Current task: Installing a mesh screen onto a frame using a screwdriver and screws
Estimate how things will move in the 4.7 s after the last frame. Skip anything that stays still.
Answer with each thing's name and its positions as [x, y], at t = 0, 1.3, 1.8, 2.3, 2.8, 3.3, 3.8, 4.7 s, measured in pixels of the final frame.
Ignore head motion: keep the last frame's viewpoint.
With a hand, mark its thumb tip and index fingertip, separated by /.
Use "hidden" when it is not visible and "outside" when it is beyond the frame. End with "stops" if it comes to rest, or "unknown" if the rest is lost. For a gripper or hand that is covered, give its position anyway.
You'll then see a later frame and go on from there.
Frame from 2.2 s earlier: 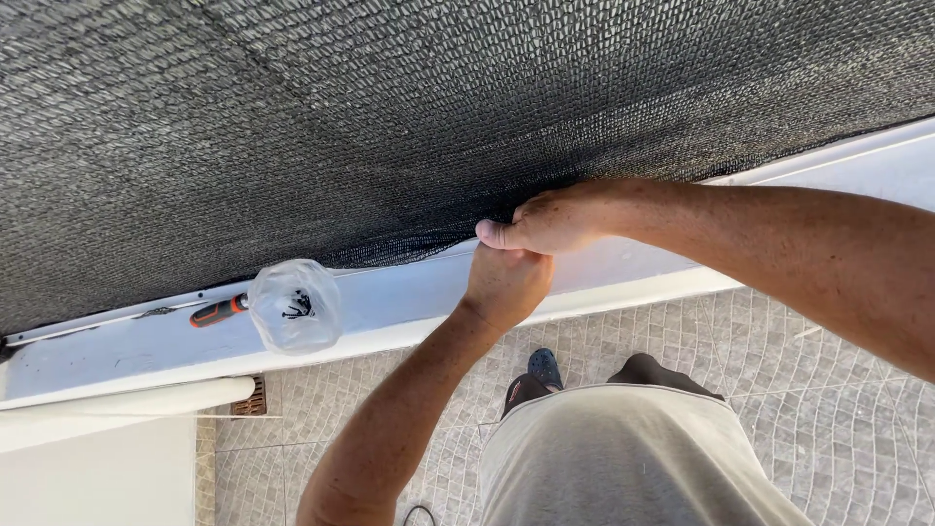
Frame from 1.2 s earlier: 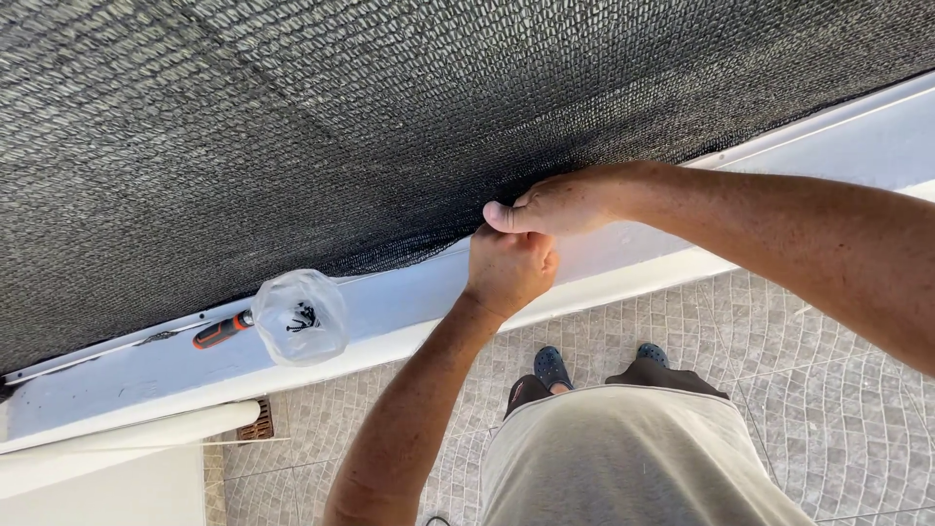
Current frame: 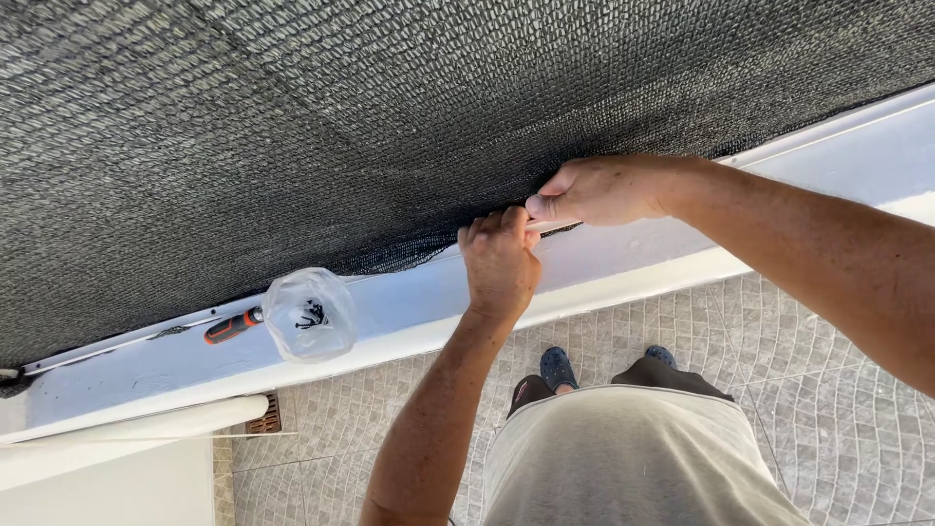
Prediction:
black woven mesh screen: [446, 120] [437, 124] [426, 120] [401, 135] [388, 141] [415, 114] [455, 92] [511, 67]
left hand: [535, 236]/[524, 224] [522, 245]/[529, 218] [512, 239]/[524, 228] [478, 245]/[493, 230] [531, 240]/[528, 248] [523, 241]/[525, 245] [548, 243]/[544, 236] [590, 222]/[584, 222]
right hand: [517, 207]/[538, 223] [538, 244]/[550, 250] [533, 237]/[539, 236] [544, 238]/[547, 233] [543, 242]/[556, 235] [592, 218]/[595, 213] [574, 224]/[572, 233] [602, 212]/[612, 212]

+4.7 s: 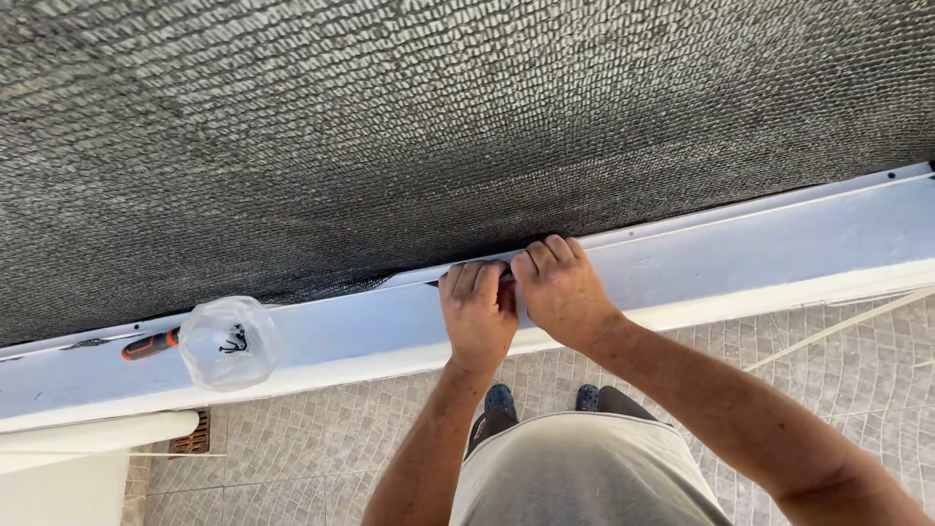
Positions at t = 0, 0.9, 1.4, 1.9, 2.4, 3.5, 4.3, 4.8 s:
black woven mesh screen: [446, 131] [500, 122] [479, 124] [483, 124] [505, 120] [530, 87] [516, 79] [493, 97]
left hand: [509, 278]/[503, 279] [529, 269]/[521, 277] [529, 272]/[536, 273] [536, 275]/[550, 267] [551, 283]/[565, 282] [595, 252]/[599, 245] [599, 251]/[601, 254] [594, 253]/[591, 260]
right hand: [521, 271]/[529, 271] [548, 260]/[550, 265] [606, 256]/[611, 251] [657, 229]/[666, 245] [666, 233]/[675, 243] [666, 231]/[680, 235] [651, 233]/[659, 245] [623, 252]/[619, 262]

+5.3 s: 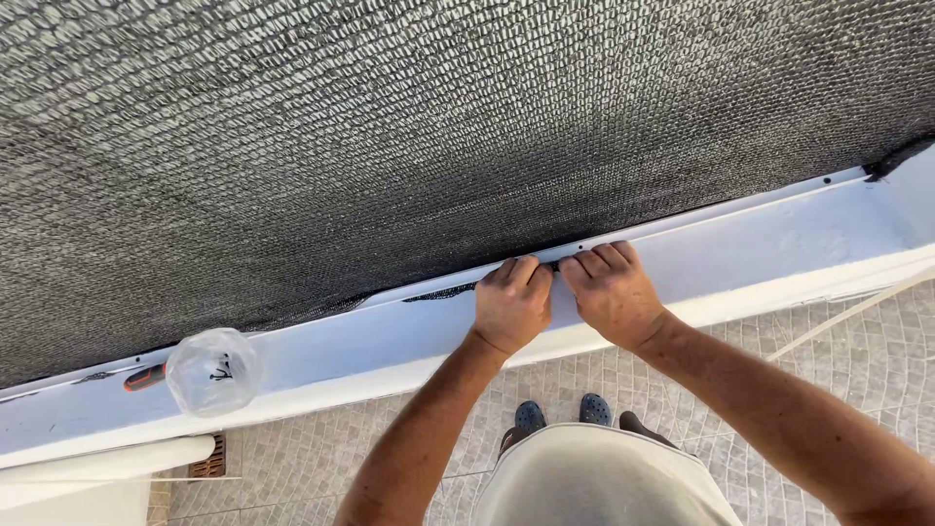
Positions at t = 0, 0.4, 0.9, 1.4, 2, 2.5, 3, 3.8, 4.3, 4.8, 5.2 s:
black woven mesh screen: [438, 137] [454, 136] [438, 143] [426, 150] [412, 159] [405, 163] [396, 162] [397, 160] [415, 152] [427, 153] [432, 153]
left hand: [542, 274]/[541, 284] [553, 269]/[556, 282] [550, 278]/[555, 279] [553, 273]/[554, 279] [556, 270]/[551, 277] [555, 271]/[550, 279] [553, 272]/[548, 279] [535, 275]/[540, 269] [538, 269]/[544, 268] [538, 272]/[543, 268] [542, 266]/[544, 255]
right hand: [574, 267]/[573, 272] [578, 261]/[579, 266] [578, 262]/[580, 269] [579, 260]/[582, 262] [594, 257]/[593, 267] [591, 262]/[584, 272] [602, 249]/[594, 263] [585, 253]/[594, 261] [584, 251]/[597, 256] stops

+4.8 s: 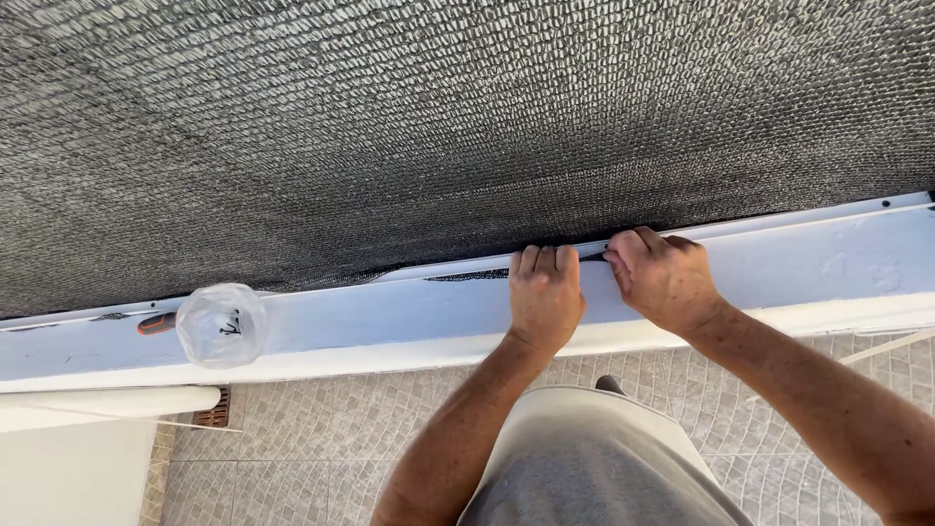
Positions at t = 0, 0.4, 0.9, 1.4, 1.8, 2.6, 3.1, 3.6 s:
left hand: [559, 267]/[565, 263] [564, 261]/[568, 249] [566, 261]/[570, 254] [558, 266]/[559, 261] [559, 267]/[561, 273] [548, 265]/[546, 270] [549, 266]/[552, 268] [540, 272]/[548, 268]
right hand: [610, 252]/[623, 252] [614, 252]/[627, 256] [613, 250]/[618, 263] [607, 271]/[607, 276] [606, 287]/[604, 272] [613, 284]/[592, 262] [614, 287]/[591, 264] [615, 292]/[594, 259]

